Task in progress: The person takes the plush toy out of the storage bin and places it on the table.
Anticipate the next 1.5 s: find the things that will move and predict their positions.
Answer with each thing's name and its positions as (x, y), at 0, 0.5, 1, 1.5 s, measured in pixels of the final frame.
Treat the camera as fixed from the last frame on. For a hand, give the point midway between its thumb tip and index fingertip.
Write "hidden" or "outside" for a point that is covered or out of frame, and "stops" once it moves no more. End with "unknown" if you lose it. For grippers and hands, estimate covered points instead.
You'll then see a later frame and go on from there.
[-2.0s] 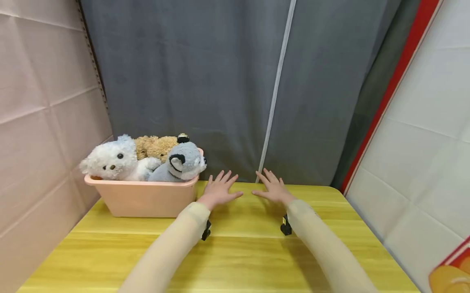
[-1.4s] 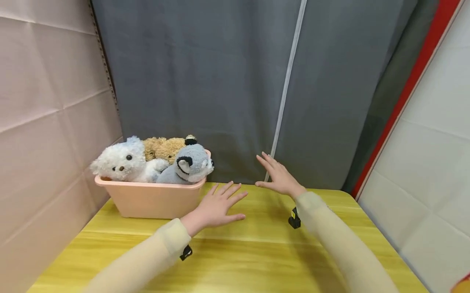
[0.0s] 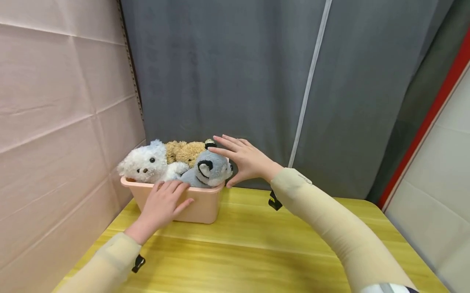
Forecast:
right hand: (218, 170) (210, 177) (203, 174) (206, 169)

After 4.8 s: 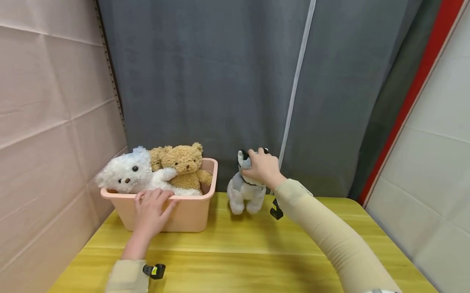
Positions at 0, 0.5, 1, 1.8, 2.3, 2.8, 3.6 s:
grey husky plush toy: (247, 186) (245, 196) (245, 194) (241, 193) stops
right hand: (246, 163) (242, 174) (245, 180) (240, 178) (242, 167) (242, 158) (202, 147)

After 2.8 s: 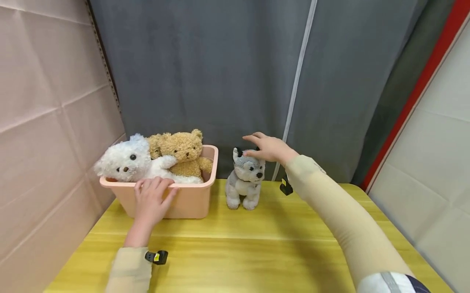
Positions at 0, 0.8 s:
right hand: (243, 146) (201, 135)

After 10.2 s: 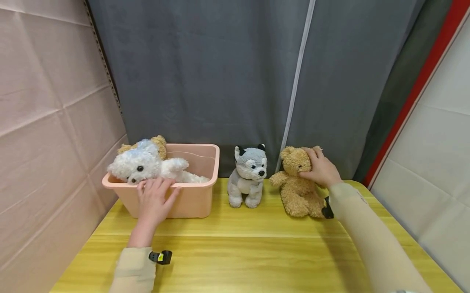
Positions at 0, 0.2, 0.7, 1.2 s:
right hand: (302, 161) (302, 160) (304, 155) (292, 134)

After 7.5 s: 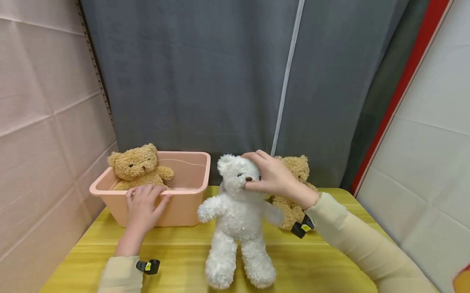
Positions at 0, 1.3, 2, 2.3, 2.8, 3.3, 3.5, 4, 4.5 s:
grey husky plush toy: (222, 187) (222, 187) (222, 187) (222, 187) (222, 187) (222, 187) (239, 170) stops
white teddy bear: (240, 217) (236, 241) (239, 232) stops
right hand: (243, 171) (235, 196) (237, 199) (237, 197) (242, 177) (241, 160) (238, 163) (234, 160) (237, 156)

